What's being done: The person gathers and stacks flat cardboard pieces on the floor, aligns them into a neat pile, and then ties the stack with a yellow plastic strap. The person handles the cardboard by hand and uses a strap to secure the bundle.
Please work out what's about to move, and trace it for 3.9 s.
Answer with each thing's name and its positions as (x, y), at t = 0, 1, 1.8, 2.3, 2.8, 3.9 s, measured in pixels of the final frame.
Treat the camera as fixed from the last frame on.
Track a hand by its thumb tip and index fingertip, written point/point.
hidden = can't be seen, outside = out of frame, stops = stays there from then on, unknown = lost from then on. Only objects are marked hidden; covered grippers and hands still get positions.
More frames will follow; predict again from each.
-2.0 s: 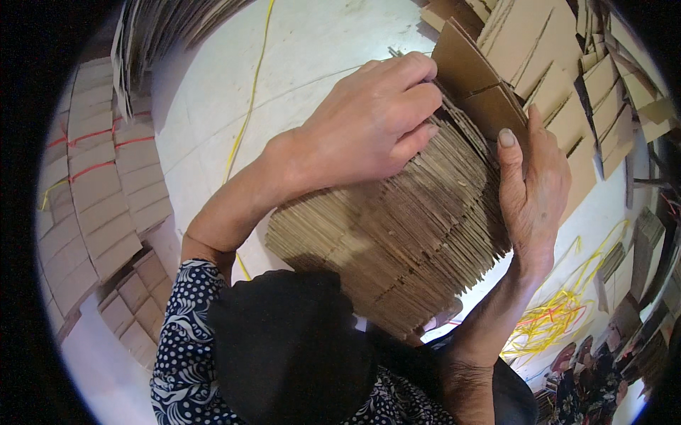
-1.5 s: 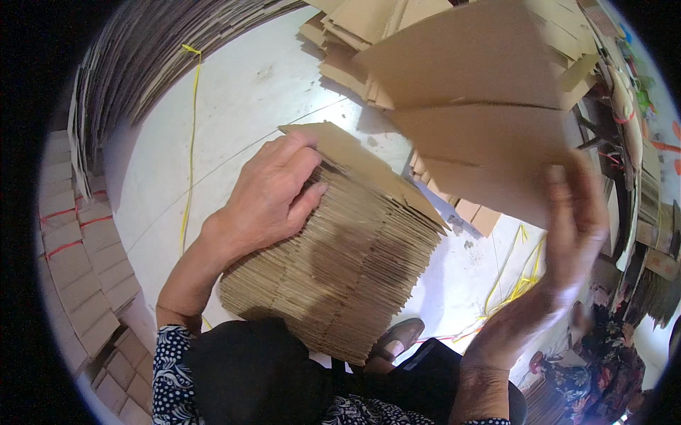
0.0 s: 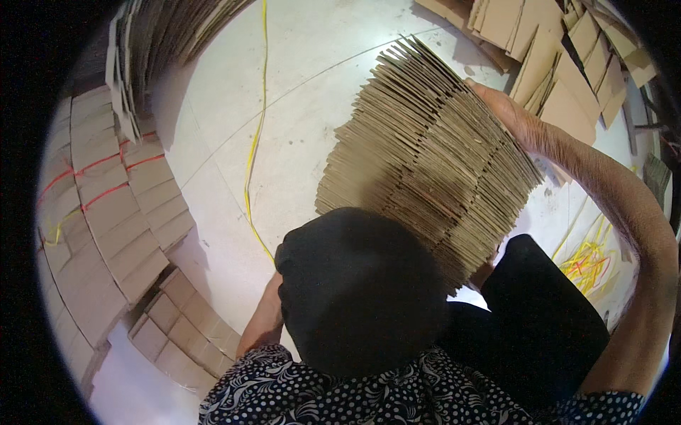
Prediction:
thick stack of flat cardboard pieces: (426, 165) (399, 137) (385, 125) (367, 83) (368, 95) (335, 46)
left hand: (311, 229)/(313, 216) (307, 186)/(327, 156) (304, 128)/(338, 119) (273, 117)/(307, 100) (318, 112)/(342, 104) (289, 142)/(306, 124)

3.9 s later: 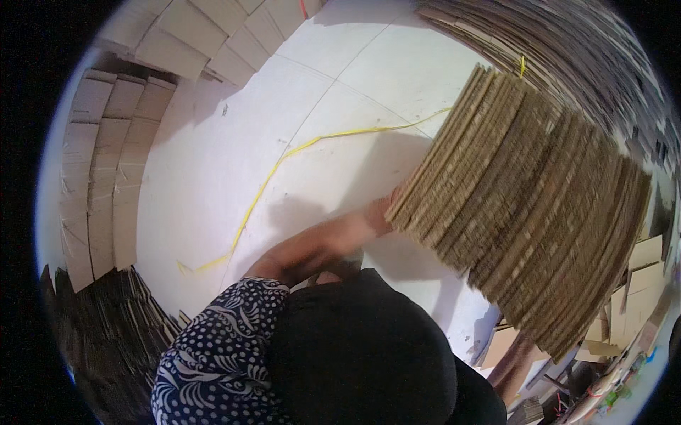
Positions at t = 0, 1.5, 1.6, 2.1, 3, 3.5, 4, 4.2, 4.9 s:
thick stack of flat cardboard pieces: (527, 202) (435, 129) (431, 129) (420, 113) (366, 119) (365, 122) (379, 125) (396, 129) (410, 129)
yellow plastic strap: (346, 134) (346, 134) (346, 134) (346, 134) (346, 134) (437, 128) (464, 108) (505, 106) (413, 58)
left hand: (417, 175)/(431, 178) (351, 111)/(377, 112) (347, 115)/(372, 115) (246, 99)/(256, 81) (377, 104)/(382, 61) (387, 108)/(385, 63) (402, 111)/(409, 73) (417, 117)/(424, 78) (420, 114)/(420, 74)

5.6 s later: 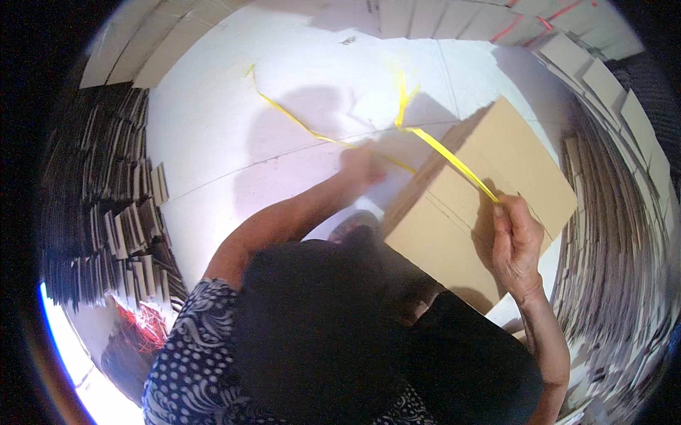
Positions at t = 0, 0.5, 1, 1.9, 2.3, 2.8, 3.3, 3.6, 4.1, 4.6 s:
yellow plastic strap: (487, 191) (475, 193) (469, 187) (449, 153) (431, 143) (442, 142) (435, 147) (432, 156) (434, 153) (442, 160)
left hand: (375, 145)/(376, 155) (396, 116)/(403, 125) (424, 144)/(427, 158) (424, 130)/(434, 144) (431, 146)/(442, 141) (427, 130)/(443, 150) (436, 139)/(434, 158) (424, 133)/(416, 147) (416, 158)/(433, 141) (416, 176)/(426, 171)
right hand: (497, 209)/(496, 201) (496, 216)/(495, 204) (480, 209)/(485, 205) (462, 174)/(458, 175) (445, 165)/(439, 155) (442, 162)/(433, 156) (438, 169)/(438, 135) (431, 166)/(425, 155) (434, 165)/(426, 149) (458, 153)/(448, 166)

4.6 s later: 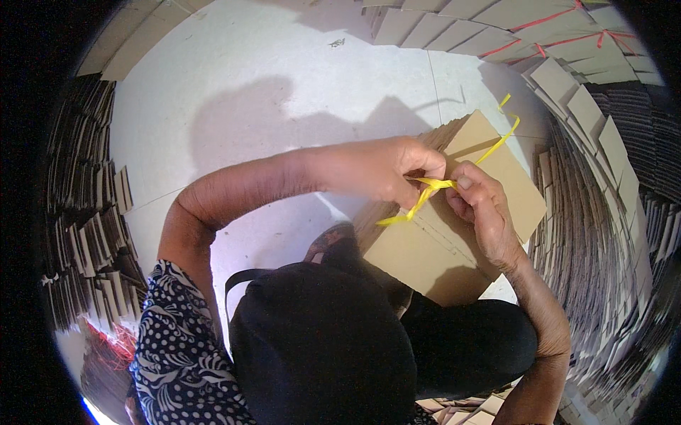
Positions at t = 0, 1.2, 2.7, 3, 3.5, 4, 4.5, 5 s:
yellow plastic strap: (438, 185) (419, 171) (432, 117) (436, 178) (425, 159) (433, 165) (431, 170) (433, 173)
left hand: (416, 203)/(426, 197) (415, 130)/(405, 167) (422, 166)/(429, 162) (437, 167)/(444, 163) (432, 167)/(434, 173) (429, 165)/(432, 165) (424, 167)/(428, 166) (427, 174)/(427, 170)
right hand: (457, 182)/(445, 192) (462, 185)/(456, 201) (392, 143)/(404, 149) (418, 108)/(429, 106) (444, 173)/(431, 147) (435, 176)/(432, 180) (439, 179)/(441, 173) (441, 177)/(443, 176)

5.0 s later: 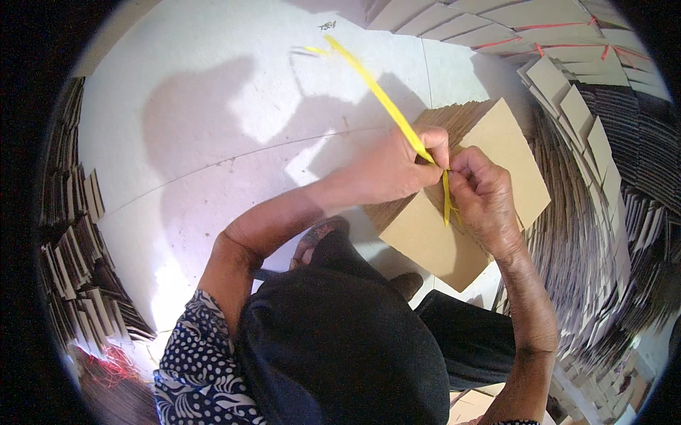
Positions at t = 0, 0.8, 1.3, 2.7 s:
yellow plastic strap: (444, 171) (446, 167) (446, 166) (425, 178)
left hand: (438, 172)/(439, 168) (433, 168)/(436, 165) (436, 165)/(437, 162) (361, 150)/(374, 151)
right hand: (451, 175)/(453, 175) (455, 171)/(452, 165) (457, 171)/(456, 169) (491, 264)/(487, 255)

